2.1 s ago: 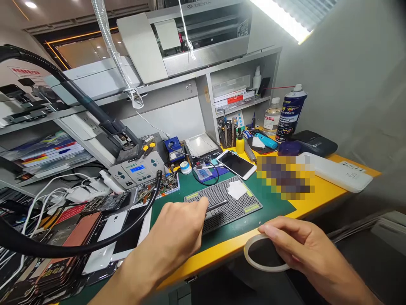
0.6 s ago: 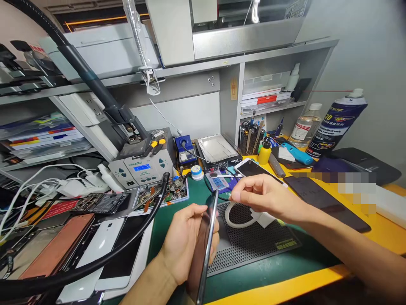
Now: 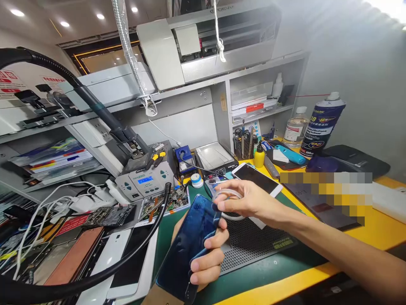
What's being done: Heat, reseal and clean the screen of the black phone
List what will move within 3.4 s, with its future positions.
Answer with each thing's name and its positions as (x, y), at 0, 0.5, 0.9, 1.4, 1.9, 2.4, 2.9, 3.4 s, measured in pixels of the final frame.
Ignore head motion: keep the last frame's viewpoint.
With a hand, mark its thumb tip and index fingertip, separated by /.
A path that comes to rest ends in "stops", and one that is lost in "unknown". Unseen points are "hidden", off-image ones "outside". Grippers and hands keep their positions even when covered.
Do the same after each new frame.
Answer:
black phone with blue back: (188, 246) (209, 251) (217, 247) (205, 244) (211, 245) stops
thin roll of clear tape: (232, 205) (229, 204) (237, 212) (241, 206) (237, 211) (237, 215) (238, 216) (242, 217)
left hand: (205, 212)/(224, 227) (212, 210)/(245, 232) (221, 219)/(235, 226) (211, 216)/(218, 219) (218, 220)/(223, 229) (220, 222)/(224, 228) (220, 222)/(223, 229) (218, 223)/(231, 237)
right hand: (219, 205)/(216, 192) (218, 213)/(214, 197) (219, 209)/(219, 196) (231, 190)/(238, 200) (228, 207)/(235, 217) (224, 209)/(235, 219) (221, 210)/(238, 218) (225, 211)/(239, 221)

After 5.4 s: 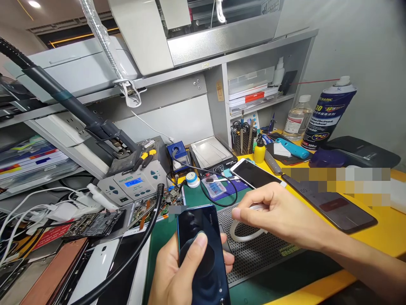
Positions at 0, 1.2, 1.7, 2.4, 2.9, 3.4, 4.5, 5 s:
black phone with blue back: (203, 258) hidden hidden (212, 267) (212, 282) (216, 281) (219, 286) (195, 279)
thin roll of clear tape: (248, 223) (245, 224) (245, 224) (247, 228) (248, 228) (254, 231) (252, 226) (254, 253)
right hand: (232, 213)/(244, 230) (229, 219)/(234, 233) (231, 217)/(236, 232) (232, 215)/(222, 213) (241, 238)/(219, 208) (255, 213)/(232, 216) (254, 247)/(224, 205) (240, 225)/(219, 211)

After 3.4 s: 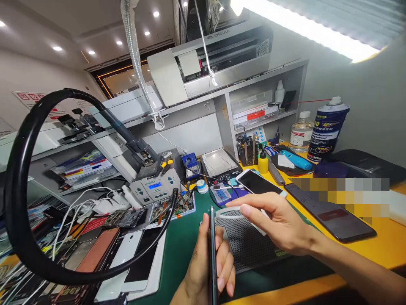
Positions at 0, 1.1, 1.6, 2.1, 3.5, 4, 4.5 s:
black phone with blue back: (213, 258) (215, 260) (198, 258) hidden (206, 223) (204, 229) (206, 232)
thin roll of clear tape: (240, 219) (241, 218) (242, 239) (233, 240) (216, 202) (224, 206) (238, 203)
left hand: (206, 216)/(222, 247) (220, 215)/(226, 235) (208, 220)/(218, 252) unknown
right hand: (240, 206)/(226, 210) (240, 232)/(222, 203) (232, 217)/(218, 208) (229, 242)/(230, 229) (224, 218)/(222, 222) (224, 228)/(225, 230) (234, 206)/(244, 222)

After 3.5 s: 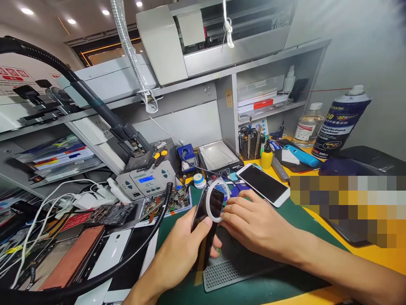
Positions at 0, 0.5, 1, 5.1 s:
black phone with blue back: (206, 225) (204, 234) (207, 237) (210, 245)
thin roll of clear tape: (218, 201) (228, 208) (248, 205) (256, 205)
left hand: (214, 214)/(217, 221) (214, 218)/(219, 228) (213, 221)/(222, 231) (216, 229)/(210, 209)
right hand: (227, 220)/(224, 223) (230, 234)/(231, 236) (243, 209)/(255, 229) (244, 202)/(270, 227)

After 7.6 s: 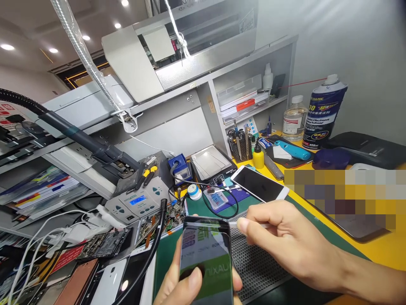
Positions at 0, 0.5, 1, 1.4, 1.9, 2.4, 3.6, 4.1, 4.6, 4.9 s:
black phone with blue back: hidden hidden (198, 300) outside outside outside outside outside (198, 268) (186, 251)
thin roll of clear tape: (254, 226) (243, 231) (215, 236) (211, 234) (215, 241) (214, 235) (215, 230) (219, 232) (254, 292) (241, 285)
right hand: (237, 217)/(264, 245) (235, 228)/(236, 256) (229, 255)/(225, 273) (232, 271)/(222, 278) (232, 274)/(221, 277) (233, 273)/(219, 276) (232, 262)/(216, 263) (235, 260)/(216, 264) (266, 296)/(220, 280) (270, 300)/(234, 291)

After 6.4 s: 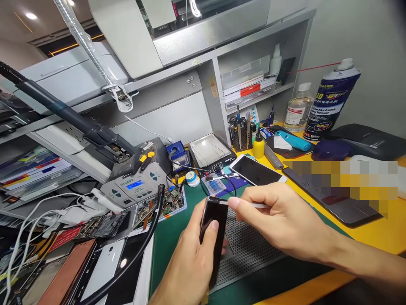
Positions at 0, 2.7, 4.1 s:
thin roll of clear tape: (251, 206) (263, 205) (263, 207)
right hand: (230, 202)/(257, 227) (238, 202)/(269, 224) (240, 201)/(270, 222)

